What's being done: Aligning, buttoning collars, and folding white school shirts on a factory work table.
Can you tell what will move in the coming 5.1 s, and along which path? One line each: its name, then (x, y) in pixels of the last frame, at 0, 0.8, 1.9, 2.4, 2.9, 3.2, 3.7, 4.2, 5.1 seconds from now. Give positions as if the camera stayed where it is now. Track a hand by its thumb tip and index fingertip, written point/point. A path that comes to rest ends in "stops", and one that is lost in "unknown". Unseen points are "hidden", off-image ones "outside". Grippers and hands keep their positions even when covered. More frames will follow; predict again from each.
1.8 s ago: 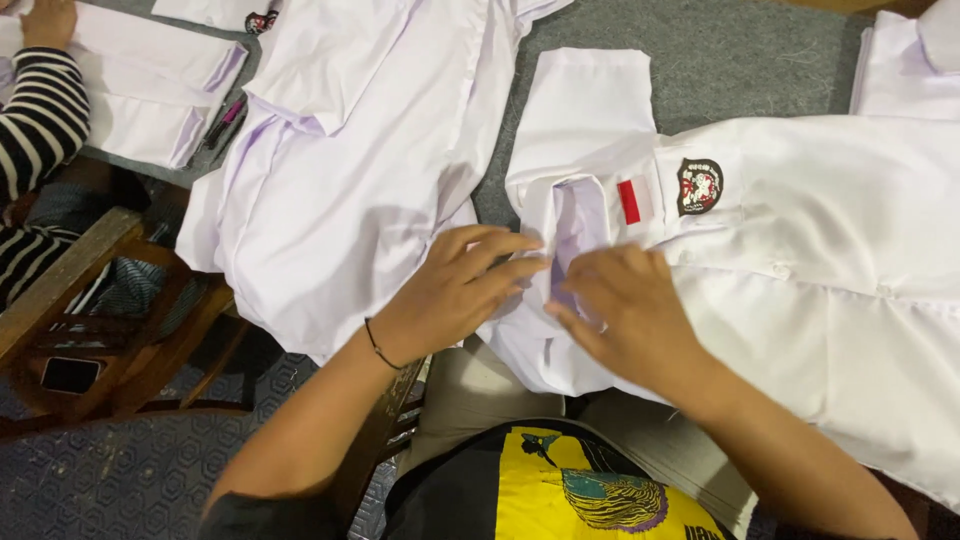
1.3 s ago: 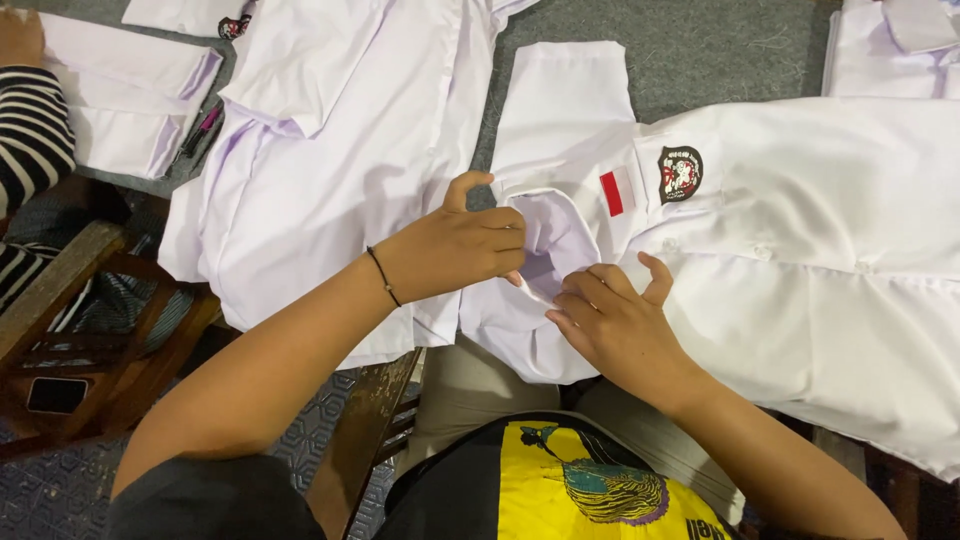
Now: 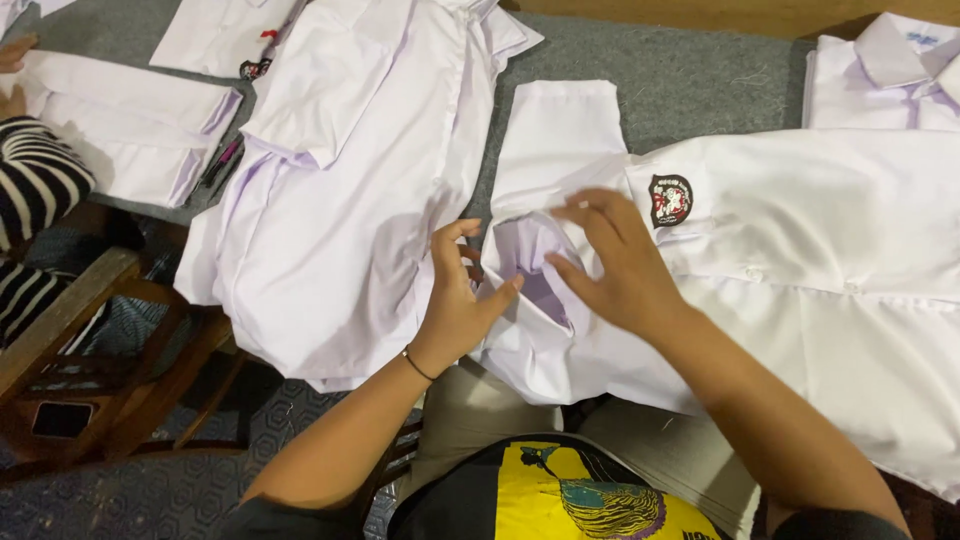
white school shirt with badge: (742, 273) (739, 271) (746, 273) (747, 271) (741, 267) (741, 265) (739, 263) (724, 256) (717, 259)
left hand: (518, 285)/(476, 223) (488, 266)/(486, 212) (455, 274)/(499, 235) (497, 282)/(508, 258) (479, 277)/(455, 271) (492, 283)/(468, 267) (475, 279)/(475, 277) (492, 286)/(483, 268) (480, 272)/(471, 271)
right hand: (551, 253)/(554, 211) (523, 230)/(522, 230) (589, 230)/(570, 224) (583, 210)/(567, 211) (571, 188)/(569, 201) (560, 189)/(572, 206) (559, 193)/(571, 209) (532, 244)/(538, 237) (506, 293)/(517, 291)

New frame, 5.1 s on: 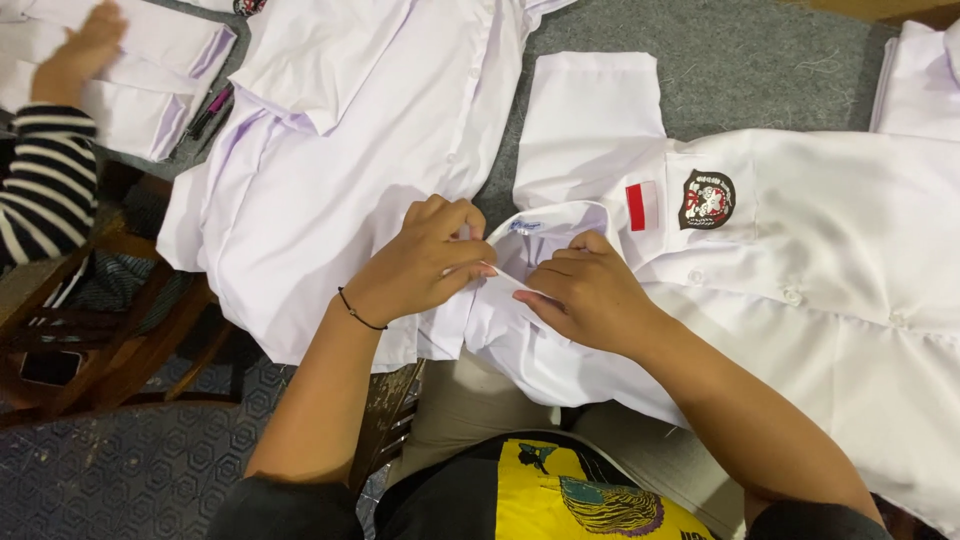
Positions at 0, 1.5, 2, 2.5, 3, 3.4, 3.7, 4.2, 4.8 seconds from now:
white school shirt with badge: (773, 285) (790, 284) (793, 285) (792, 291) (800, 294) (801, 293) (803, 292) (794, 289) (794, 291)
left hand: (495, 270)/(485, 268) (504, 262)/(513, 233) (518, 294)/(509, 284) (560, 248)/(576, 228) (576, 211)/(578, 199) (582, 205)/(566, 160) (533, 266)/(520, 206) (536, 282)/(517, 256) (523, 259)/(481, 205)
right hand: (521, 294)/(534, 292) (571, 241)/(594, 201) (598, 216)/(579, 203) (572, 240)/(574, 216) (589, 202)/(577, 207) (589, 201)/(588, 209) (627, 182)/(623, 198) (624, 180)/(625, 192) (630, 178)/(630, 192)

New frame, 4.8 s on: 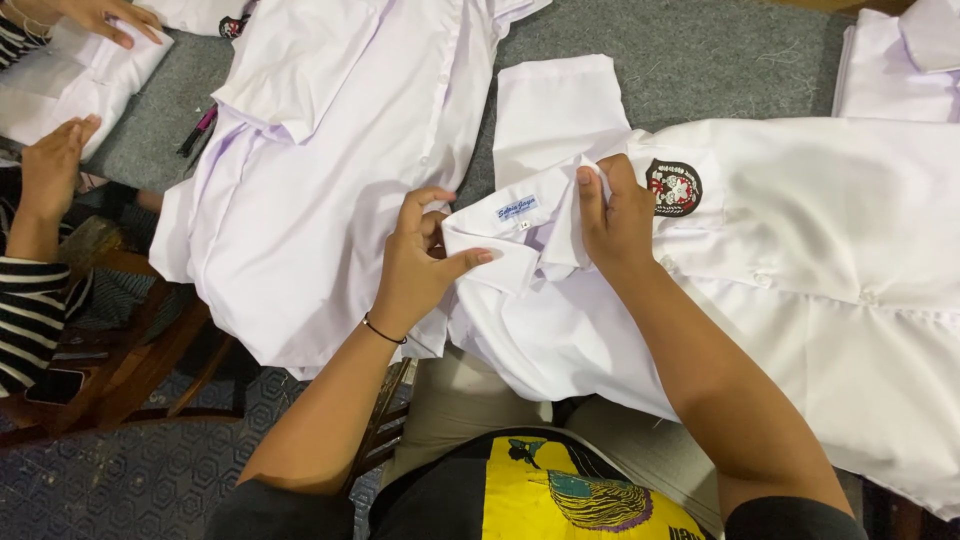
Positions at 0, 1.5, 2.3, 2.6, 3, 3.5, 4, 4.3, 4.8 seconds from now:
white school shirt with badge: (750, 270) (746, 269) (742, 267) (741, 267) (741, 268) (747, 279) (738, 279) (733, 301) (772, 311)
left hand: (491, 253)/(450, 204) (472, 233)/(461, 239) (453, 225)/(464, 250) (449, 223)/(461, 242) (451, 224)/(464, 241) (485, 250)/(471, 243) (482, 259)/(474, 246) (485, 264)/(479, 239) (496, 273)/(498, 266)
right hand: (591, 171)/(594, 186) (597, 167)/(605, 188) (607, 164)/(610, 188) (602, 166)/(598, 185) (605, 164)/(607, 187) (608, 154)/(609, 151) (527, 248)/(549, 251) (565, 242)/(588, 211) (589, 282)/(609, 224)

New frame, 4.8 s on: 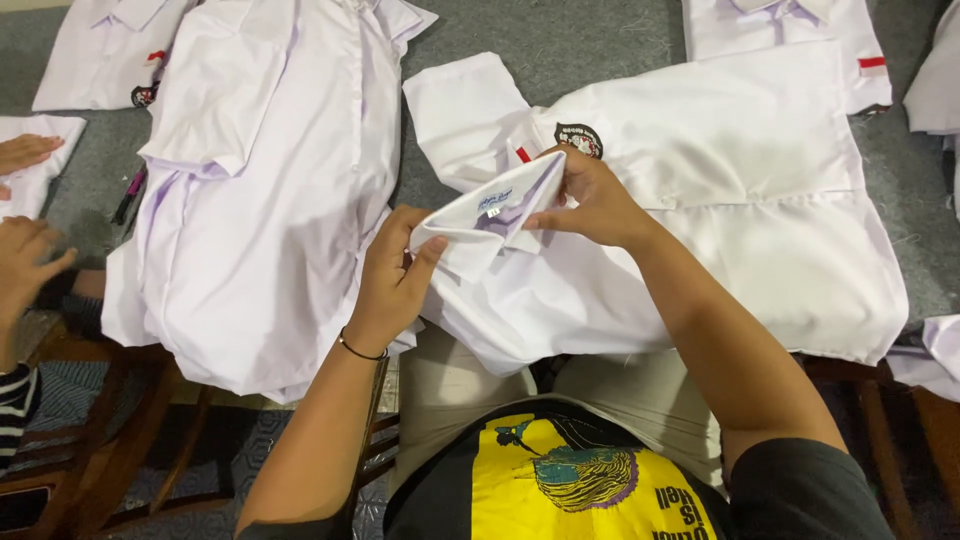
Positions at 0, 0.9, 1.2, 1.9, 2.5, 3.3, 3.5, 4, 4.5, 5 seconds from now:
white school shirt with badge: (667, 202) (682, 239) (675, 210) (671, 217) (676, 221) (717, 176) (722, 266) (665, 171) (644, 181) (653, 179)
left hand: (440, 229)/(440, 225) (491, 242)/(437, 188) (431, 211)/(433, 207) (487, 281)/(479, 250) (501, 240)/(474, 179) (321, 63)/(388, 14) (358, 252)/(399, 250) (410, 98)/(410, 83) (508, 300)/(489, 295) (535, 309)/(515, 231)
right hand: (525, 228)/(528, 174) (582, 159)/(584, 155) (580, 197)/(592, 145) (498, 364)/(505, 282) (578, 270)/(586, 256) unknown

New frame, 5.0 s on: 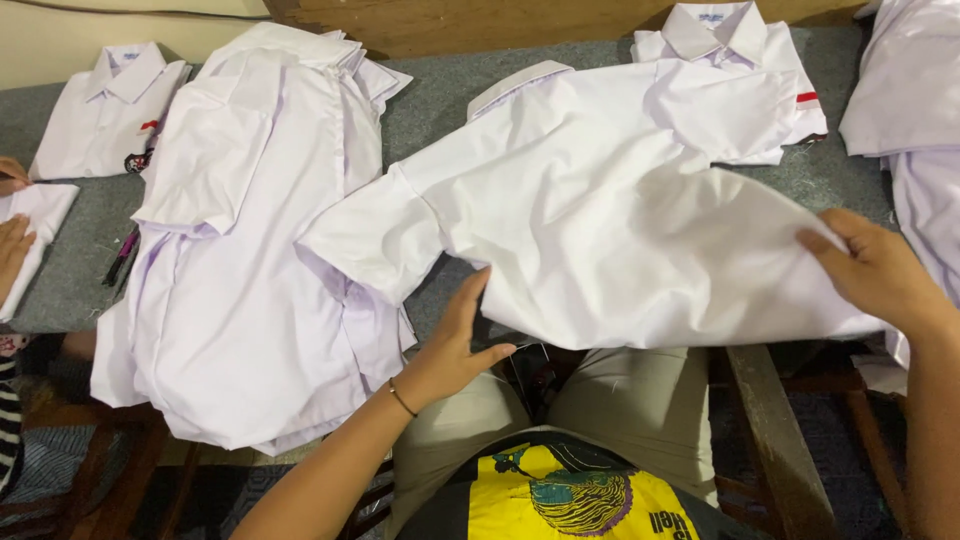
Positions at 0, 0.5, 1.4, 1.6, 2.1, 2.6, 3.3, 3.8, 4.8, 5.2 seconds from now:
white school shirt with badge: (607, 218) (625, 209) (594, 261) (594, 261) (570, 238) (566, 219) (567, 225) (567, 214) (603, 227) (607, 216)
left hand: (511, 344)/(487, 272) (456, 259)/(443, 229) (484, 398)/(494, 356) (512, 232)/(501, 226) (472, 122)/(462, 133) (538, 157)/(508, 109) stops
right hand: (803, 236)/(811, 254) (856, 189)/(852, 191) (756, 269)/(767, 272) (655, 193)/(655, 190) (582, 97)/(587, 94) (559, 98)/(561, 83) (524, 129)/(522, 124) (633, 35)/(630, 40) (674, 142)/(680, 124) (714, 118)/(714, 121)

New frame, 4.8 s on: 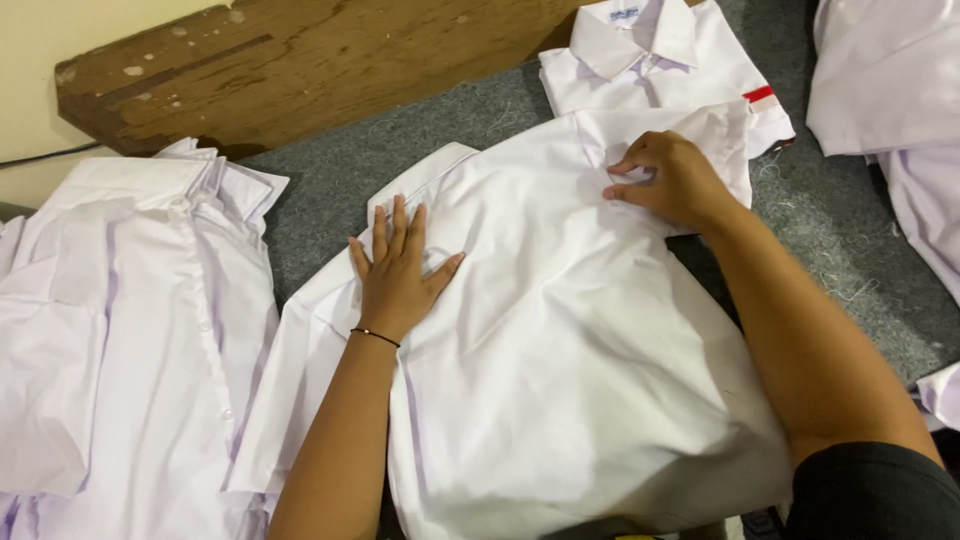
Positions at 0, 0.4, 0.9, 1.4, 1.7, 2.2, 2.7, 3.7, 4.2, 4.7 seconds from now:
right hand: (614, 193)/(617, 169) (655, 147)/(656, 150) (708, 132)/(710, 114) (551, 272)/(547, 266) (586, 216)/(583, 213) (817, 93)/(819, 104) (653, 249)/(702, 264) (662, 110)/(653, 99) (606, 121)/(600, 126) (775, 150)/(801, 161)

